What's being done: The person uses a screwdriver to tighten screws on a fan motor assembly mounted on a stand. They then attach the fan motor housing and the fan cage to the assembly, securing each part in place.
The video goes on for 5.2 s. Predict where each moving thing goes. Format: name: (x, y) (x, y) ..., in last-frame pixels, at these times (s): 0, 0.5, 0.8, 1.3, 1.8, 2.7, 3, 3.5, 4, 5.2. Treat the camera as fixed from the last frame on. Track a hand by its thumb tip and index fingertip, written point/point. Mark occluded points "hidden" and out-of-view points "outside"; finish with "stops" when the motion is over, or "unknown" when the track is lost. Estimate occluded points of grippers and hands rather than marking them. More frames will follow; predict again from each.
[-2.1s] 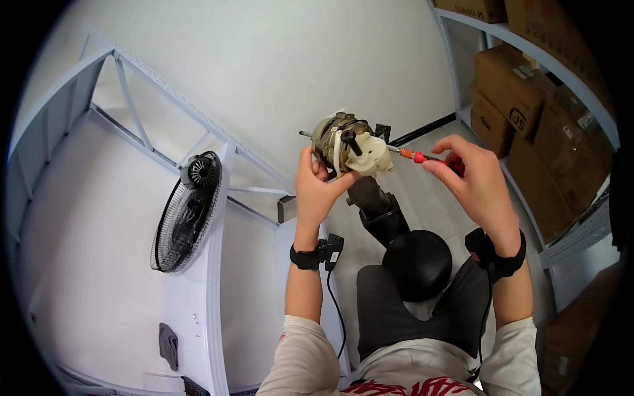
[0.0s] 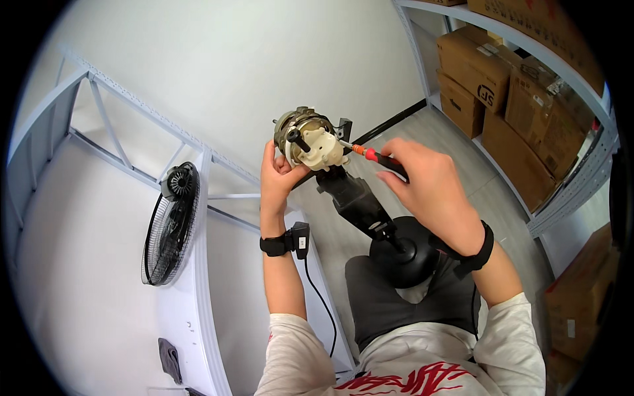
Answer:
red and black screwdriver: (376, 156) (377, 152) (377, 155) (376, 152) (374, 154) (361, 169) (363, 166) (366, 165) (366, 171) (369, 164)
fan motor assembly with white gearbox: (309, 140) (308, 139) (309, 140) (309, 139) (309, 139) (289, 151) (287, 153) (286, 155) (284, 165) (289, 167)
left hand: (309, 164)/(289, 138) (309, 164)/(290, 138) (310, 165)/(291, 138) (310, 164)/(290, 138) (310, 163)/(291, 138) (287, 171)/(281, 153) (291, 170)/(278, 148) (290, 173)/(277, 150) (281, 171)/(271, 151) (323, 187)/(253, 155)
right hand: (382, 165)/(395, 162) (385, 166)/(394, 154) (382, 164)/(395, 160) (382, 164)/(394, 155) (386, 165)/(394, 156) (382, 190)/(385, 182) (380, 186)/(384, 174) (376, 185)/(384, 176) (376, 184)/(384, 180) (389, 184)/(392, 171)

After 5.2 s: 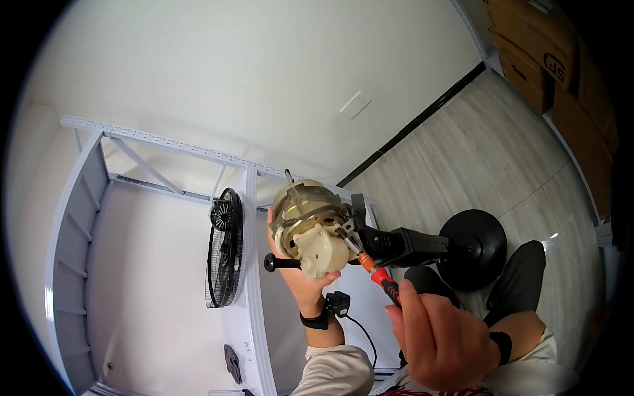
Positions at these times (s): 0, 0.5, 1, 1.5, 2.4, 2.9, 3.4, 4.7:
red and black screwdriver: (382, 279) (387, 277) (388, 277) (387, 278) (381, 277) (386, 277) (377, 333) (411, 298)
left hand: (340, 273)/(271, 217) (341, 272)/(273, 213) (343, 273)/(273, 211) (344, 271)/(272, 210) (345, 271)/(275, 208) (347, 257)/(277, 208) (330, 267)/(329, 249) (384, 267)/(394, 262)
right hand: (402, 310)/(410, 293) (395, 308)/(406, 287) (395, 306)/(405, 283) (399, 304)/(404, 283) (405, 300)/(403, 284) (406, 298)/(403, 287) (391, 342)/(391, 336) (416, 304)/(418, 293)

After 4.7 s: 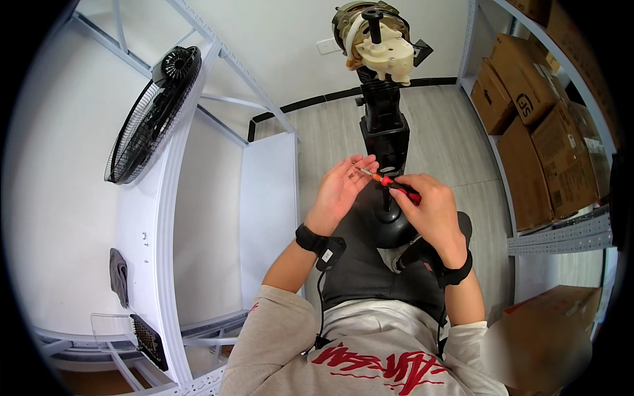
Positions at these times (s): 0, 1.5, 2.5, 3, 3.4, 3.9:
red and black screwdriver: (391, 184) (395, 189) (465, 141) (450, 83) (446, 77) (437, 64)
left hand: (350, 159)/(360, 158) (362, 159)/(371, 169) (329, 120)/(338, 118) (349, 30)/(340, 6) (359, 32)/(360, 12) (365, 34)/(365, 14)
right hand: (396, 192)/(400, 180) (403, 196)/(402, 183) (467, 164)/(478, 147) (460, 104)/(467, 86) (456, 97)/(464, 80) (451, 92)/(458, 77)

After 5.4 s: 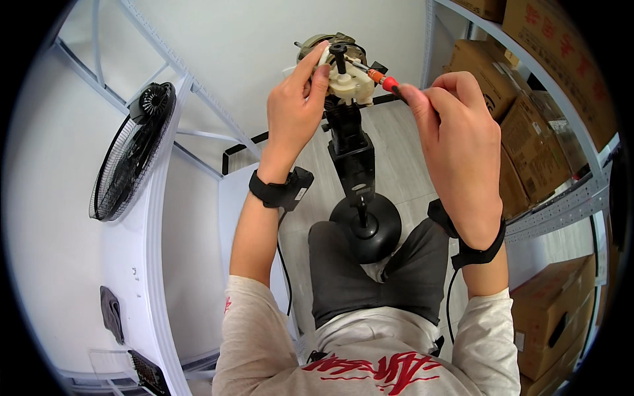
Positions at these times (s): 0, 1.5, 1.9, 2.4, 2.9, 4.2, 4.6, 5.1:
right hand: (412, 107)/(429, 97) (408, 108)/(429, 100) (396, 113)/(420, 98) (403, 126)/(418, 113) (405, 118)/(422, 102) (406, 109)/(425, 109) (404, 117)/(418, 107) (403, 116)/(417, 102)

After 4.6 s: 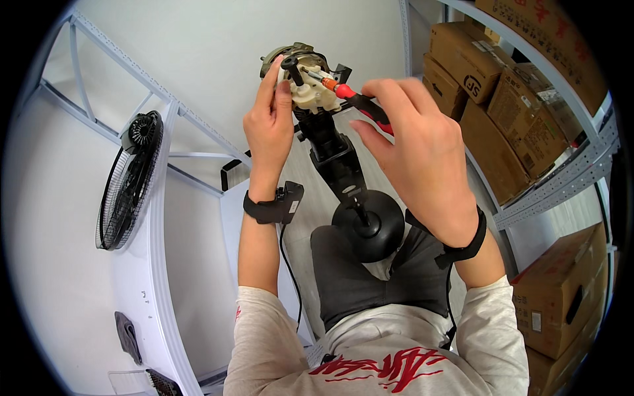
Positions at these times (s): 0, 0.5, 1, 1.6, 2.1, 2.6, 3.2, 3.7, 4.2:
red and black screwdriver: (352, 96) (348, 93) (350, 92) (381, 107) (339, 208) (345, 213) (352, 210) (359, 209) (364, 202)
left hand: (284, 84)/(278, 59) (282, 84)/(276, 61) (282, 84)/(276, 60) (270, 123)/(262, 106) (303, 198)/(307, 194) (308, 198)/(322, 196) (317, 201)/(322, 197) (319, 202)/(325, 198) (315, 188)/(324, 177)
right hand: (365, 117)/(378, 104) (366, 116)/(375, 100) (362, 113)/(381, 108) (390, 132)/(400, 119) (345, 212)/(350, 205) (352, 215)/(356, 209) (359, 214)/(363, 207) (366, 212)/(371, 206) (369, 211)/(371, 201)

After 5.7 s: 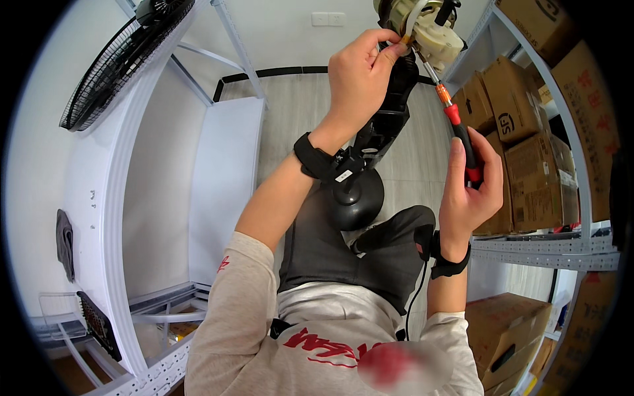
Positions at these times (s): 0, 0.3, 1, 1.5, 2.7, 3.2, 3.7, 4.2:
red and black screwdriver: (456, 121) (455, 114) (455, 99) (460, 105) (460, 105) (462, 103) (459, 101) (457, 102)
left hand: (402, 48)/(395, 41) (404, 50)/(398, 43) (406, 48)/(398, 44) (408, 48)/(403, 46) (406, 49)/(403, 46) (406, 49)/(404, 47) (411, 49)/(390, 25) (414, 48)/(408, 1)
right hand: (456, 142)/(470, 131) (454, 133)/(469, 124) (457, 122)/(476, 110) (460, 123)/(480, 115) (467, 122)/(479, 123) (466, 122)/(478, 122) (463, 122)/(480, 118) (462, 128)/(478, 112)

